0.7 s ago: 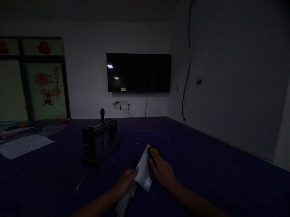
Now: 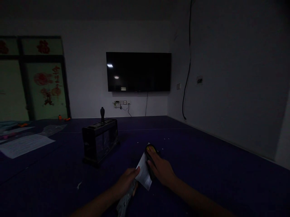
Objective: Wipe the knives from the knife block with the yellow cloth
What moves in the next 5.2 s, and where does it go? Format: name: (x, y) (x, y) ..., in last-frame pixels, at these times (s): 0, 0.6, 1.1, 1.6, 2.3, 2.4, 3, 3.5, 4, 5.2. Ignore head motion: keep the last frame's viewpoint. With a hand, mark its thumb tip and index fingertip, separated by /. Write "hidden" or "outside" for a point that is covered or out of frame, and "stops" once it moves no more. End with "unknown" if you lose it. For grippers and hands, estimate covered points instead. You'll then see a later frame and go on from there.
yellow and grey cloth: (150, 151) (153, 154) (154, 156) stops
left hand: (139, 167)/(142, 182) (139, 167)/(141, 182) (139, 167)/(140, 182) (141, 169)/(141, 182) (142, 171)/(142, 181) stops
right hand: (149, 162)/(147, 150) (151, 160)/(150, 151) (151, 162)/(149, 155) stops

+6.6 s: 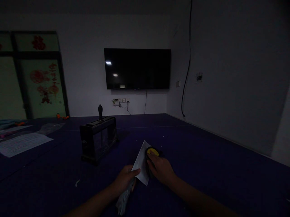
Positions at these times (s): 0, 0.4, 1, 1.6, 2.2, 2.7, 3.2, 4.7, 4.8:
left hand: (140, 168)/(141, 176) (142, 173)/(143, 176) (142, 172)/(143, 176) (140, 169)/(141, 176) (139, 168)/(140, 176) (140, 169)/(140, 177) (140, 169)/(141, 176) (136, 163)/(136, 172) (135, 162)/(135, 171)
right hand: (149, 162)/(147, 154) (149, 160)/(145, 149) (150, 157)/(149, 148) (150, 158)/(150, 151) (150, 159)/(149, 151) (150, 159)/(149, 152) (150, 159)/(149, 152) (150, 160)/(148, 155) (149, 160)/(147, 155)

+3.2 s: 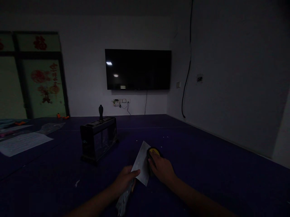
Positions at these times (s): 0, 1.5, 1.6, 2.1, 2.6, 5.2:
steel cleaver: (141, 166) (138, 163) (138, 163) (138, 161) (137, 160) (102, 110)
yellow and grey cloth: (153, 154) (152, 155) (152, 155) (148, 164) (146, 167) (145, 166)
left hand: (140, 170)/(141, 177) (136, 164)/(136, 173) (135, 163)/(135, 172) (133, 160)/(135, 172) (132, 159)/(133, 173) (99, 105)/(92, 103)
right hand: (150, 160)/(149, 153) (150, 161)/(148, 156) (149, 161)/(147, 156) (146, 171)/(146, 171) (146, 176)/(146, 177) (145, 176)/(146, 176)

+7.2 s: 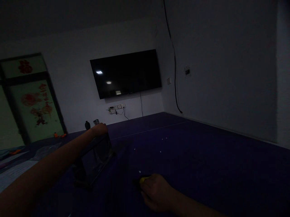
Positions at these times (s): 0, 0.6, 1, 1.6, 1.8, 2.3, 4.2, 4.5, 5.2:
yellow and grey cloth: (141, 181) (141, 182) (141, 181) (141, 181) (142, 178) (146, 179) (157, 160) (154, 165) (147, 177)
black-handled sharpening steel: (87, 125) (88, 130) (83, 114) (111, 145) (134, 184) (137, 183) (139, 176) (143, 177) (143, 179)
left hand: (106, 132)/(105, 133) (97, 125)/(91, 131) (87, 98)/(84, 104) (117, 146)/(118, 140) outside/(156, 216) (151, 211)/(156, 208) (141, 186)/(143, 193) (143, 190)/(144, 193) (147, 198)/(149, 196)
right hand: (143, 196)/(143, 193) (142, 195)/(143, 193) (142, 194)/(142, 193) (142, 192)/(143, 192) (143, 185)/(143, 186) (145, 169)/(143, 174) (159, 149)/(159, 154) unknown

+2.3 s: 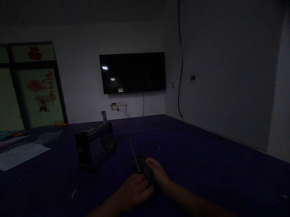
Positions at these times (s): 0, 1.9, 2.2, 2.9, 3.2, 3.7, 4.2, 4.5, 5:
yellow and grey cloth: (146, 168) (158, 152) (155, 156) (148, 165) (148, 165) (148, 169) (146, 168) stops
black-handled sharpening steel: (139, 169) (141, 165) (144, 165) (144, 167) stops
left hand: (150, 192)/(155, 190) (143, 171)/(143, 178) (144, 175)/(145, 178) (148, 181)/(148, 181) (149, 180)/(149, 184) (147, 176)/(145, 186) stops
right hand: (147, 159)/(144, 164) (162, 143)/(161, 147) unknown

